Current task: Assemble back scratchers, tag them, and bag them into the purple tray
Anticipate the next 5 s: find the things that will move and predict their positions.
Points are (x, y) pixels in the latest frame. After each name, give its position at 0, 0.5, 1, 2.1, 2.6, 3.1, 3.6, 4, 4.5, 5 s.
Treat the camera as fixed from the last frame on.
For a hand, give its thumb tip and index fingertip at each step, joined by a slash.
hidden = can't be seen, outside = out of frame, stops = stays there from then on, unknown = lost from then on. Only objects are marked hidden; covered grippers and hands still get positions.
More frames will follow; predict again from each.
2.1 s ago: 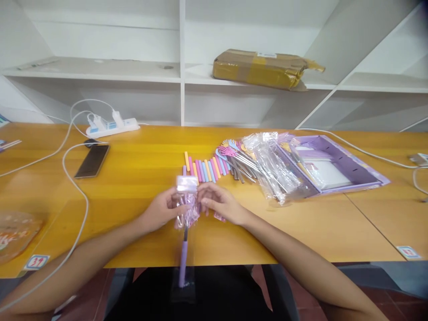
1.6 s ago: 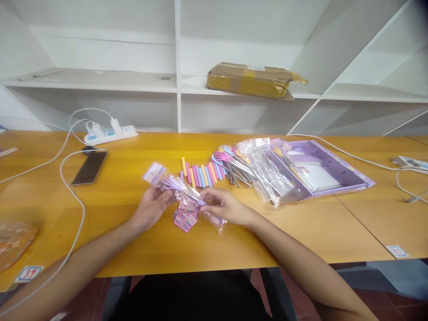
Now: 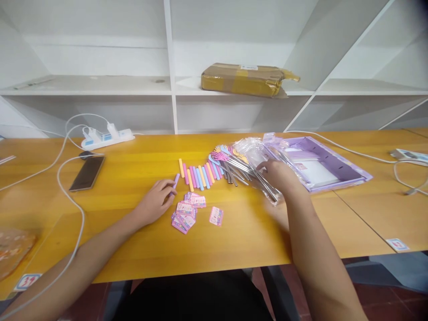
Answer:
purple handle grip: (176, 183) (175, 187) (170, 188) (176, 192) (177, 193) (177, 194) (176, 195) (171, 181) stops
telescopic metal rod with purple claw: hidden (271, 171) (265, 160) (214, 183) (213, 184) (214, 184) (212, 185) (212, 171) stops
left hand: (173, 196)/(177, 197) (171, 194)/(169, 195) (168, 191)/(170, 195) (172, 195)/(177, 194) (169, 196)/(178, 195) (172, 197)/(179, 197) (171, 198)/(179, 197) (163, 185)/(164, 187) (165, 189)/(164, 195) (160, 185)/(155, 197)
right hand: (265, 172)/(257, 170) (257, 169)/(261, 172) (272, 150)/(261, 161) (226, 177)/(216, 184) (223, 179)/(213, 185) (223, 180)/(211, 185) (219, 182)/(207, 186) (231, 166)/(229, 168) (238, 160)/(234, 169) (234, 163)/(232, 170)

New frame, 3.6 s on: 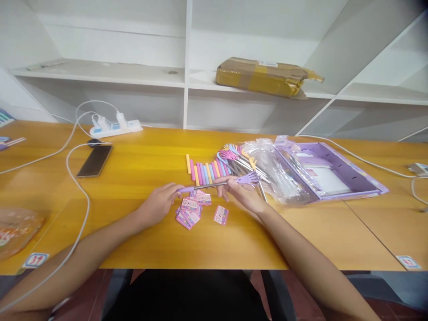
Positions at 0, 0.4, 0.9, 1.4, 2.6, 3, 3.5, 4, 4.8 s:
purple handle grip: (184, 190) (180, 176) (178, 176) (178, 177) (182, 183) (183, 185) (175, 182) (139, 181) (125, 189)
telescopic metal rod with purple claw: (221, 183) (222, 169) (223, 167) (222, 170) (211, 180) (212, 181) (206, 180) (215, 184) (235, 190)
left hand: (178, 192)/(185, 191) (170, 178)/(171, 180) (173, 183)/(171, 189) (168, 178)/(162, 189) (172, 185)/(166, 195) (174, 187)/(167, 196) (174, 187)/(172, 187) (139, 183)/(142, 186) (124, 192)/(121, 194)
right hand: (230, 180)/(216, 183) (242, 165)/(240, 167) (251, 160)/(245, 169) (247, 162)/(243, 169) (227, 177)/(230, 186) (226, 178)/(228, 187) (223, 180)/(221, 184) (281, 191)/(270, 188) (329, 194)/(325, 192)

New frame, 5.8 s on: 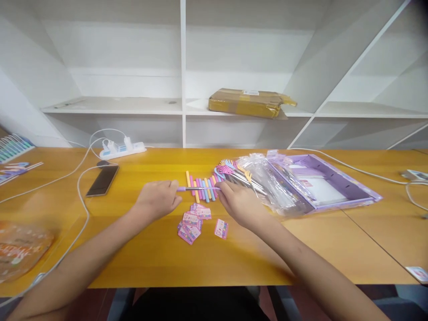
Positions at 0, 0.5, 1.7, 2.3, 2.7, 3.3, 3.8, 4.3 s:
purple handle grip: (177, 189) (168, 188) (131, 189) (182, 189) (182, 191) (119, 184) (124, 190) (147, 188)
telescopic metal rod with purple claw: (204, 188) (201, 188) (227, 183) (207, 189) (203, 191) (216, 179) (226, 186) (216, 180)
left hand: (175, 192)/(171, 192) (164, 189)/(163, 191) (125, 190)/(123, 195) (177, 190)/(173, 194) (178, 193)/(177, 194) (120, 186)/(118, 190) (122, 191)/(119, 196) (148, 190)/(146, 194)
right hand: (220, 190)/(219, 190) (233, 188)/(226, 191) unknown

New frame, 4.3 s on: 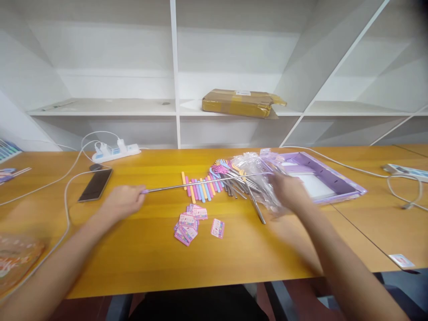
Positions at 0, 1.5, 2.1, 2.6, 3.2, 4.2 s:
purple handle grip: (142, 192) (177, 206) (192, 211) (205, 214) hidden hidden
telescopic metal rod with purple claw: (211, 181) (189, 189) (199, 205) (218, 191) (200, 205) (201, 205)
clear plastic bag: hidden (228, 184) (195, 218) (189, 209) (162, 192) (165, 193)
left hand: (143, 193)/(141, 198) (185, 210)/(190, 210) (198, 234)/(197, 237) (179, 202)/(178, 207) (156, 186)/(162, 190) (160, 189)/(167, 192)
right hand: (268, 181)/(269, 184) (226, 179)/(223, 179) (198, 205)/(197, 204) (220, 186)/(215, 192) (204, 208)/(210, 221) (205, 205)/(201, 210)

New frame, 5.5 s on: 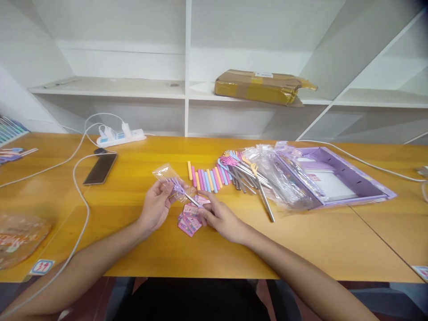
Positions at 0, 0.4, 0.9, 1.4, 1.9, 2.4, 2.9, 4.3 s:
purple handle grip: (203, 210) (199, 205) (191, 204) (187, 202) (187, 202) (186, 202) (190, 206) (191, 279)
telescopic metal rod with purple claw: (188, 196) (175, 186) (174, 174) (172, 174) (171, 176) (171, 178) (171, 181) (191, 240)
clear plastic bag: (174, 184) (167, 181) (176, 179) (175, 181) (174, 183) (174, 185) (172, 185) (193, 251)
left hand: (173, 183)/(174, 181) (168, 179)/(168, 178) (191, 202)/(190, 196) (187, 197)/(187, 189) (188, 197)/(188, 195) (189, 198)/(188, 197) (198, 217)/(192, 201) (188, 198)/(188, 184)
right hand: (199, 209)/(196, 193) (202, 215)/(196, 199) (196, 225)/(206, 209) (201, 227)/(199, 206) (201, 216)/(202, 212) (206, 217)/(204, 218) (202, 210)/(203, 209) (191, 237)/(196, 242)

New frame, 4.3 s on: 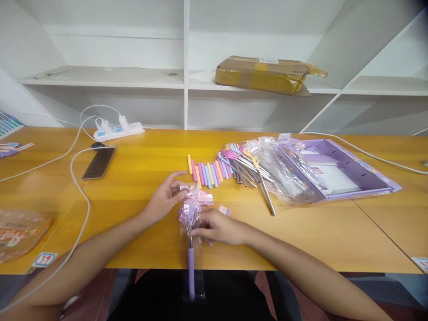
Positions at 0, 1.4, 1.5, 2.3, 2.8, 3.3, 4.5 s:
pink paper tag: hidden (195, 199) (200, 195) (205, 184) (203, 185) (199, 189) (199, 193)
left hand: (188, 192)/(187, 178) (191, 193)/(191, 186) (193, 195)/(194, 185) (194, 194)/(201, 193) (193, 193)/(198, 191) (194, 194)/(199, 193) (193, 197)/(199, 188)
right hand: (191, 231)/(196, 235) (204, 203)/(199, 201) (207, 196)/(202, 194) (209, 189)/(210, 188) (209, 190)/(208, 187) (207, 193)/(201, 186) (207, 196)/(197, 184)

